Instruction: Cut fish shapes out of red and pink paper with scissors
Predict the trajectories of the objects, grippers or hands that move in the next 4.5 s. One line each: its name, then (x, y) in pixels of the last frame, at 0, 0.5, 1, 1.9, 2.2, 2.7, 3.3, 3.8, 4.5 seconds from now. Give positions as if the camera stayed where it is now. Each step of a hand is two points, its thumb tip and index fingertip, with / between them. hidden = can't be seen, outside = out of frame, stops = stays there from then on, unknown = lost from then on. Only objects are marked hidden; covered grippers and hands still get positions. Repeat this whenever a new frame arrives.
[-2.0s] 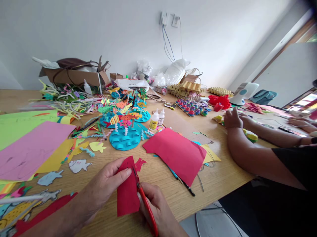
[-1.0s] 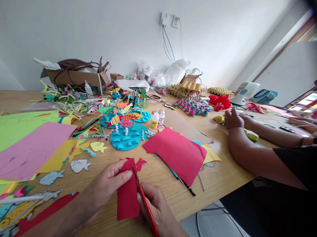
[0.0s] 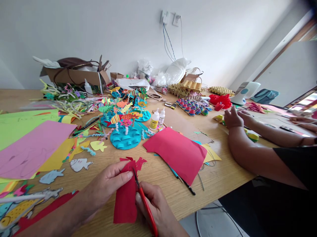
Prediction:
red-handled scissors: (144, 200) (144, 200) (145, 201) (144, 202) (144, 202) (144, 201) (145, 203) (146, 204) (145, 207)
small red paper piece with fish outline: (126, 194) (125, 195) (125, 194) (123, 197) (120, 196) (120, 199) (113, 202) (112, 206) (106, 208)
left hand: (137, 173)/(141, 172) (136, 172)/(140, 170) (137, 172)/(139, 177) (136, 173)/(139, 177) (135, 172)/(137, 170) (136, 173)/(139, 173) (136, 176)/(136, 181) (136, 179)/(136, 182) (130, 184)/(135, 184)
right hand: (133, 193)/(137, 209) (132, 194)/(141, 208) (135, 193)/(138, 209) (133, 195)/(143, 210) (133, 196)/(143, 209) (134, 195)/(141, 209) (133, 199)/(145, 211) (134, 202)/(144, 213) (135, 203)/(149, 212)

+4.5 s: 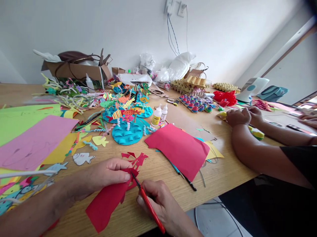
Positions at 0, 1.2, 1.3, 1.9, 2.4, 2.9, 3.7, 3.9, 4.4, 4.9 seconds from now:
red-handled scissors: (147, 201) (146, 201) (146, 201) (153, 186) (145, 184) (144, 185) (145, 186) (145, 186) stops
small red paper piece with fish outline: (108, 201) (106, 197) (105, 197) (120, 167) (116, 157) (114, 157) (113, 159) stops
left hand: (132, 178)/(137, 178) (131, 180)/(136, 182) (130, 180)/(135, 182) (122, 154)/(128, 157) (132, 157)/(128, 175) (134, 154)/(126, 170) (132, 157)/(127, 173) (132, 158)/(128, 174) (130, 160)/(129, 175) (132, 161)/(128, 178)
right hand: (137, 196)/(151, 206) (138, 196)/(151, 205) (138, 197)/(152, 205) (142, 177)/(144, 196) (138, 173)/(133, 189) (137, 175)/(134, 190) (137, 178)/(133, 192) (137, 178)/(134, 194) (138, 181)/(136, 196) (138, 181)/(136, 196)

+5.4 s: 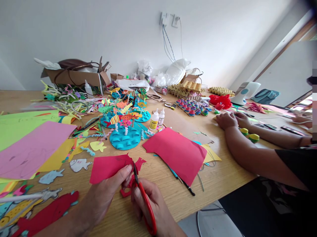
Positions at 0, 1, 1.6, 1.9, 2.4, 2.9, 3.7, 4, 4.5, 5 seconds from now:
red-handled scissors: (143, 194) (143, 200) (144, 199) (143, 200) (143, 199) (143, 200) stops
small red paper piece with fish outline: (110, 167) (109, 164) (111, 164) (111, 163) (112, 165) (112, 163) (113, 163) (113, 163) stops
left hand: (128, 166)/(125, 183) (128, 167)/(119, 184) (129, 167)/(120, 184) (129, 167)/(118, 184) (129, 168)/(118, 184) (130, 169)/(117, 186) (127, 168)/(118, 182) (127, 170)/(117, 184) (126, 170)/(117, 180) (126, 173)/(119, 182)
right hand: (135, 187)/(134, 202) (133, 191)/(136, 211) (135, 191)/(138, 207) (132, 192)/(139, 209) (132, 191)/(137, 209) (132, 193)/(138, 209) (132, 195)/(139, 209) stops

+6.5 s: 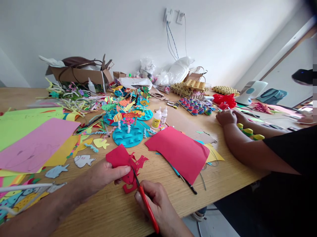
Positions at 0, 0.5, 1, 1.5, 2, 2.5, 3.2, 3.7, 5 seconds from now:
small red paper piece with fish outline: (120, 159) (121, 160) (122, 161) (124, 162) (125, 164) (126, 165) (127, 164) (126, 165) (124, 170)
left hand: (130, 168)/(121, 178) (130, 168)/(120, 179) (131, 167)/(123, 178) (131, 163)/(124, 174) (132, 165)/(126, 177) (135, 165)/(129, 178) (135, 165)/(129, 179) (135, 165)/(129, 177) (132, 168)/(128, 179)
right hand: (134, 190)/(144, 205) (135, 192)/(144, 205) (134, 193)/(145, 206) (135, 190)/(141, 207) (140, 189)/(138, 207) (140, 190)/(130, 202) (140, 188)/(131, 202) (139, 188)/(133, 206) (134, 192)/(139, 208)

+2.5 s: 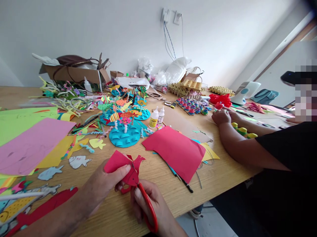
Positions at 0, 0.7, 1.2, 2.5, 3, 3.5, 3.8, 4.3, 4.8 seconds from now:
red-handled scissors: (145, 197) (146, 196) (145, 196) (141, 199) (142, 199) (142, 200) (142, 201) stops
small red paper piece with fish outline: (122, 165) (123, 164) (122, 165) (120, 170) (122, 170) (120, 172) (120, 175) (117, 176) (117, 177)
left hand: (131, 165)/(126, 177) (131, 165)/(125, 179) (131, 165)/(125, 177) (128, 167)/(124, 179) (130, 169)/(124, 180) (128, 171)/(125, 176) (128, 174)/(122, 181) (125, 178)/(117, 185) (126, 180)/(118, 191)
right hand: (136, 190)/(126, 202) (136, 187)/(127, 202) (135, 188)/(129, 206) (130, 192)/(136, 208) (132, 192)/(136, 208) (131, 196)/(140, 208) (132, 196)/(141, 210) (130, 202)/(144, 210) (130, 200)/(146, 210)

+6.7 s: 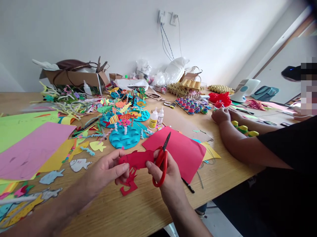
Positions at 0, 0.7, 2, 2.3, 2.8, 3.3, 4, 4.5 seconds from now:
red-handled scissors: (162, 160) (147, 199) (146, 198) (146, 198) (147, 198) (147, 198) (147, 202) (146, 203)
small red paper piece with fish outline: (137, 160) (129, 157) (132, 161) (132, 161) (133, 162) (133, 162) (134, 166) (134, 166)
left hand: (133, 163)/(133, 162) (128, 162)/(127, 164) (131, 166)/(130, 169) (131, 166)/(131, 168) (132, 166)/(131, 169) (132, 166)/(131, 170) (131, 171)/(130, 176) (131, 171)/(130, 176)
right hand: (146, 162)/(152, 160) (135, 192)/(147, 211) (131, 192)/(141, 210) (130, 193)/(141, 210) (132, 191)/(141, 211) (132, 192)/(145, 211) (133, 199)/(148, 212) (136, 201)/(149, 212)

